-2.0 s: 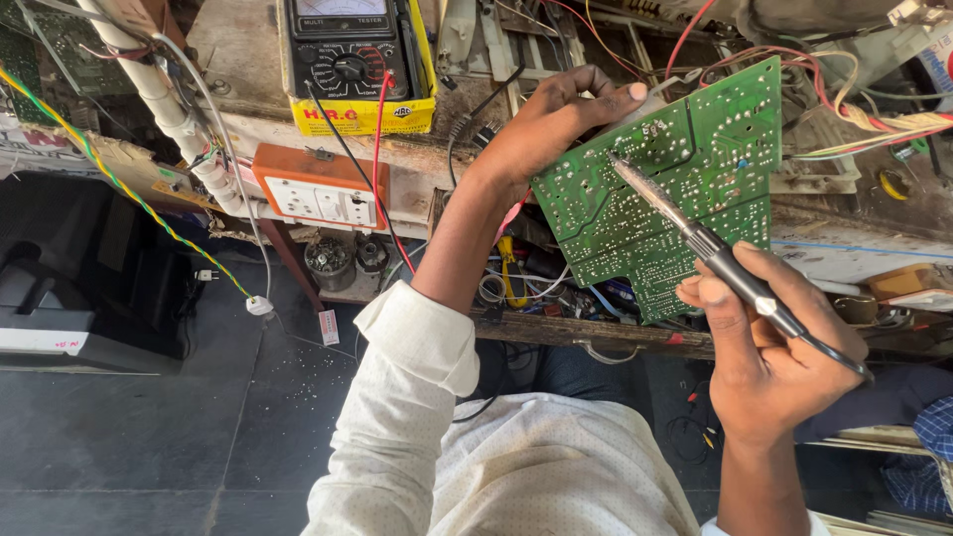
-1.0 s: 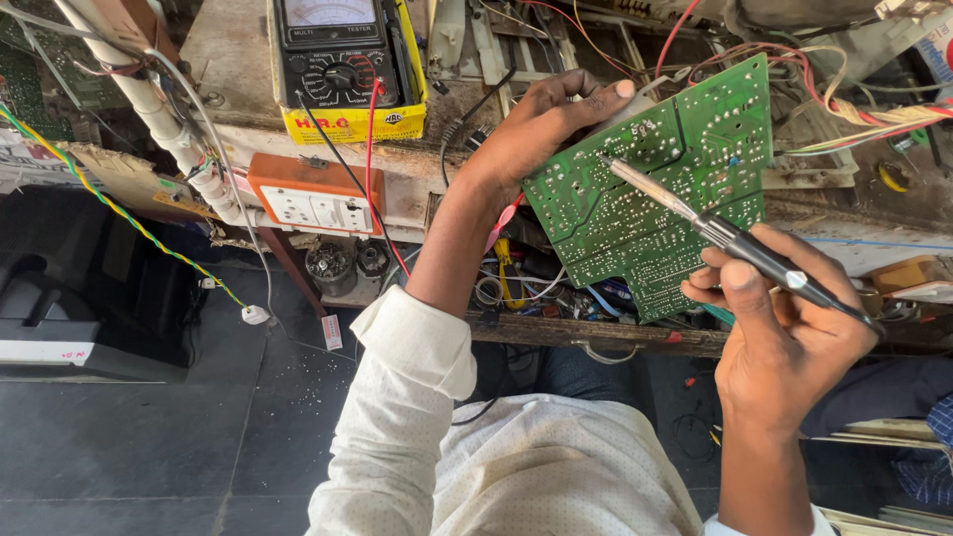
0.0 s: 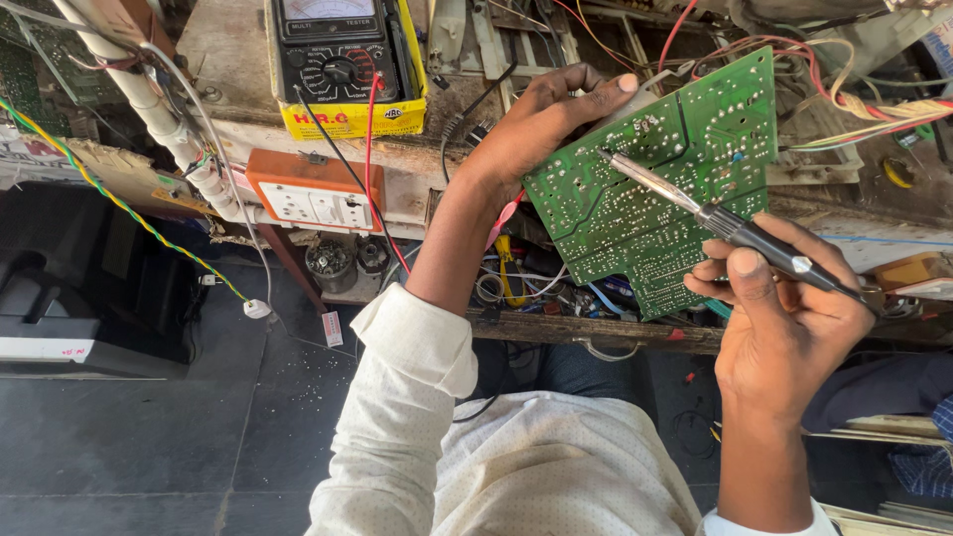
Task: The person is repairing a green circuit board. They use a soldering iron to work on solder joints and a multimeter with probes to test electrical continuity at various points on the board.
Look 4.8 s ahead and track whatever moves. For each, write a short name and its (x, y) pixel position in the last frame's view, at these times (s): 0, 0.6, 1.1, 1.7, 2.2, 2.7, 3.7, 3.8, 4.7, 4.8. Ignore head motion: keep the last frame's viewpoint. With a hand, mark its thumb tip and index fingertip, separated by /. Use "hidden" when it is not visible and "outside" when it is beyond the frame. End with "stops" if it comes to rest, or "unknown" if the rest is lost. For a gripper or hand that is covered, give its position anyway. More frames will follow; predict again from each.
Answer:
green circuit board: (667, 186) (669, 197) (664, 192) (655, 190) (665, 201) (656, 193) (648, 193) stops
black-handled soldering iron: (730, 228) (768, 258) (935, 295) outside hidden hidden (711, 233) (716, 232) (715, 222) (708, 222)
left hand: (631, 84)/(614, 114) (622, 101)/(613, 118) (626, 88)/(620, 108) (615, 85)/(601, 115) (596, 91)/(596, 92) (600, 74)/(594, 107) (596, 67)/(610, 97) (597, 67)/(610, 95) (603, 78)/(603, 112) (602, 77)/(601, 110)
right hand: (743, 256)/(755, 225) (819, 288)/(806, 261) outside/(945, 314) outside unknown

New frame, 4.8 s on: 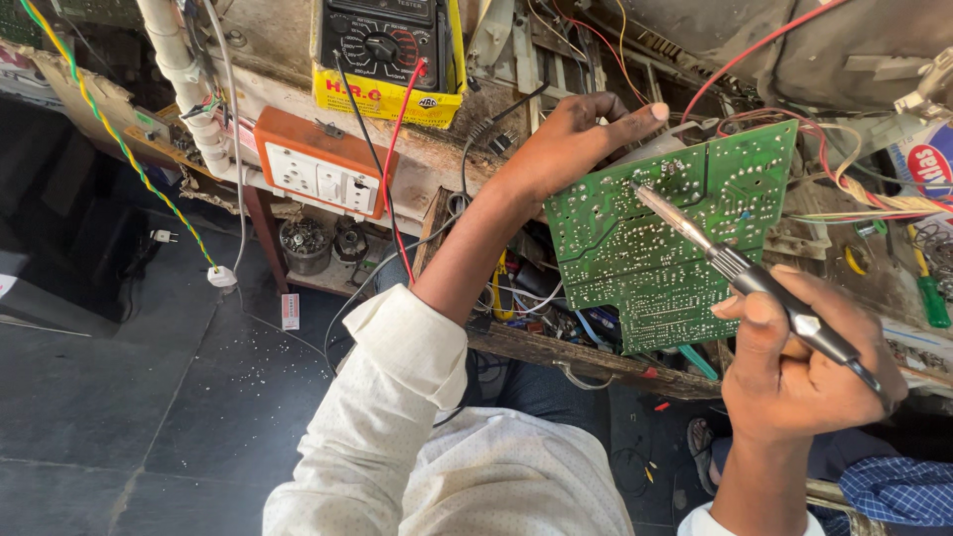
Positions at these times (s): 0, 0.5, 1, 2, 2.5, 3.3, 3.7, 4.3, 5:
black-handled soldering iron: (742, 272) (742, 272) (749, 271) (746, 271) (744, 274) (747, 270) (752, 265) (776, 240) (785, 235)
right hand: (762, 303)/(788, 277) (761, 302)/(791, 283) (775, 305)/(800, 277) (770, 305)/(799, 276) (766, 305)/(794, 275) (773, 307)/(800, 274) (779, 304)/(804, 270) (834, 258)/(818, 241) (851, 244)/(812, 255)

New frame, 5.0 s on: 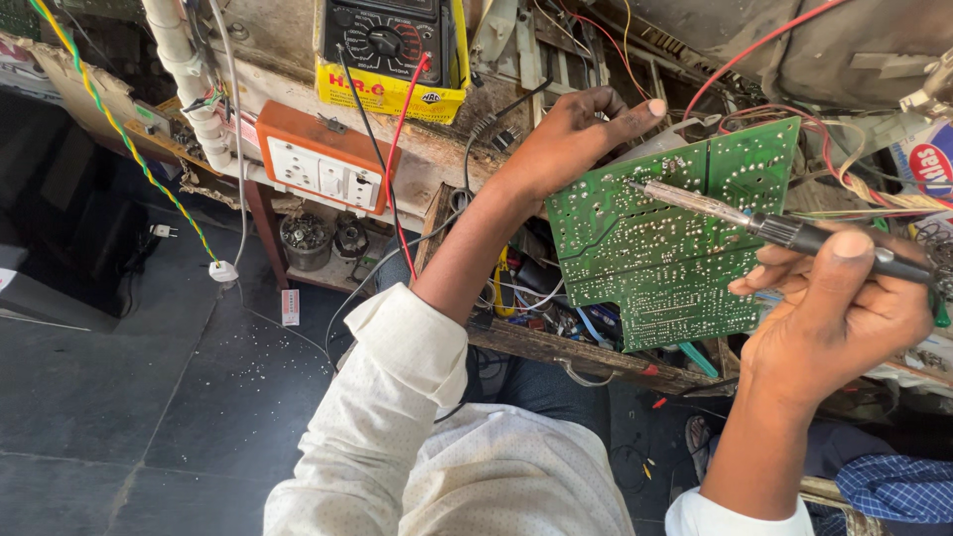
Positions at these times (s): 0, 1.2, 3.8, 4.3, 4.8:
left hand: (657, 112)/(631, 144) (652, 113)/(631, 143) (526, 138)/(539, 124) (490, 140)/(536, 103) (486, 229)/(487, 215)

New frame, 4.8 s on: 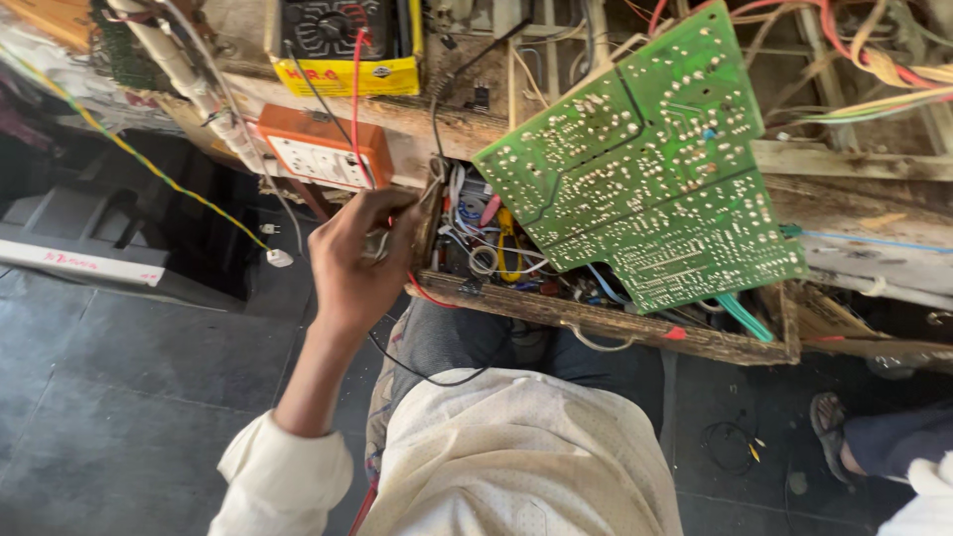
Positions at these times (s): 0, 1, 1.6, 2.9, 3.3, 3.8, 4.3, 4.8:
red multimeter probe: hidden hidden hidden (570, 373) (572, 416) (578, 431) (577, 407) (592, 390)
black multimeter probe: hidden hidden hidden hidden (526, 388) (573, 414) (594, 417) (613, 419)
left hand: (404, 211)/(398, 197) (439, 350)/(428, 331) (450, 320)/(411, 268) (364, 387)/(382, 406) (428, 405)/(415, 368) (521, 405)/(532, 368) (490, 388)/(511, 351) (479, 390)/(506, 354)
right hand: (880, 192)/(896, 190) (749, 467)/(728, 454) (466, 341)/(470, 303) (545, 344)/(546, 334) (575, 440)/(571, 409) (586, 444)/(585, 411) (582, 412)/(572, 385) (587, 390)/(592, 365)

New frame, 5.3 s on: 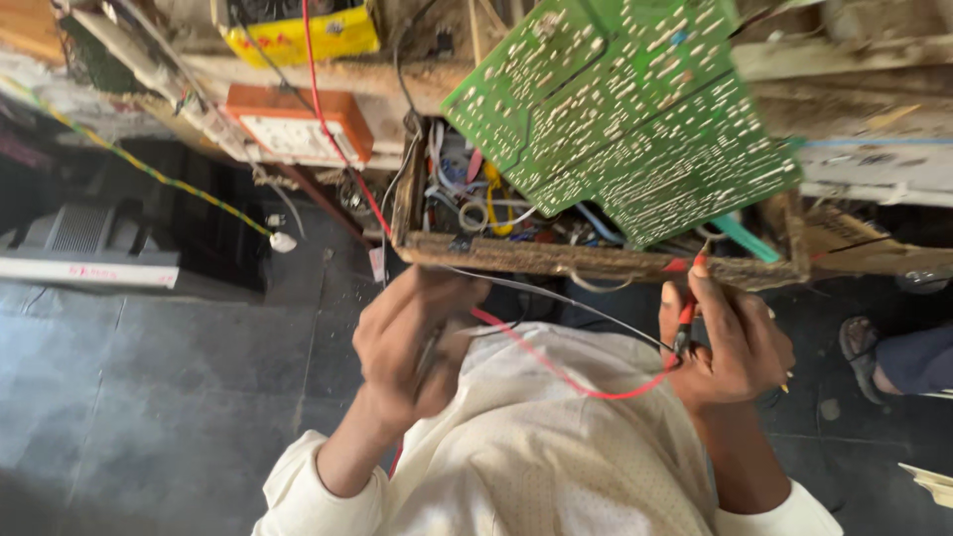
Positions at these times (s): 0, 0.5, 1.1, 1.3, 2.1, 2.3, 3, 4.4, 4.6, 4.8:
red multimeter probe: (688, 305) (774, 219) (741, 181) (740, 180) (740, 175) (738, 179) (740, 179) (742, 170) stops
black multimeter probe: (433, 345) (551, 209) (576, 180) (577, 177) (584, 173) (578, 176) (577, 178) (586, 173) stops
left hand: (471, 311)/(470, 280) (587, 201)/(591, 165) (630, 157)/(635, 120) (629, 156)/(636, 120) (632, 158)/(638, 119) (627, 156)/(634, 120) (630, 155)/(637, 119) stops
right hand: (671, 279)/(693, 266) (748, 198)/(789, 175) (711, 157)/(721, 124) (708, 158)/(716, 128) (712, 146)/(714, 127) (711, 147)/(711, 126) (713, 149)/(715, 122) (707, 144)/(709, 118) stops

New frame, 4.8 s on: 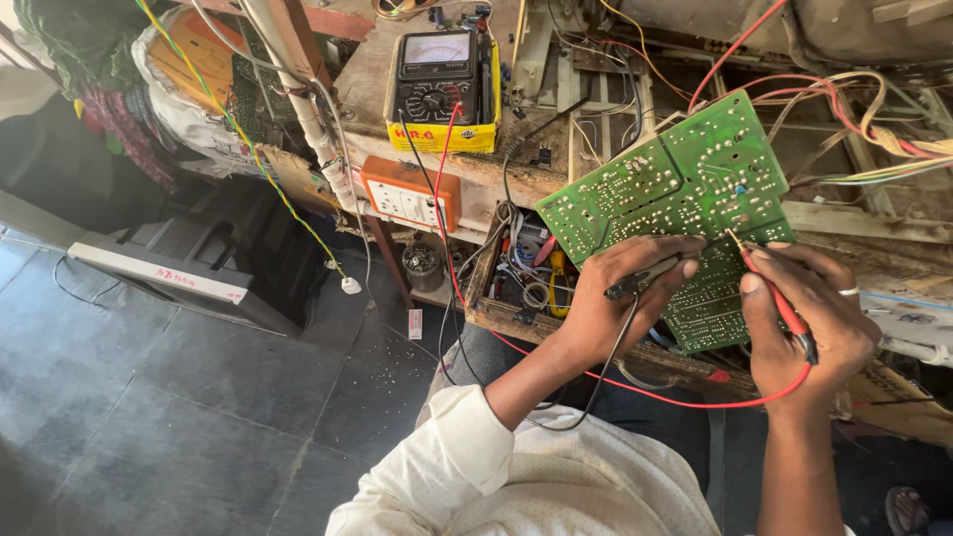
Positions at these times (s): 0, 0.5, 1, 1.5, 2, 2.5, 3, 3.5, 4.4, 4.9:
black multimeter probe: (649, 272) (648, 272) (651, 274) (649, 270) (649, 274) (649, 276) (645, 278) (646, 275) (646, 269) (490, 271)
left hand: (689, 270)/(696, 245) (688, 271)/(698, 244) (695, 271)/(701, 248) (692, 269)/(696, 246) (693, 270)/(700, 245) (686, 269)/(693, 243) (685, 271)/(692, 246) (688, 264)/(697, 239) (688, 262)/(694, 235) (519, 247)/(516, 225)

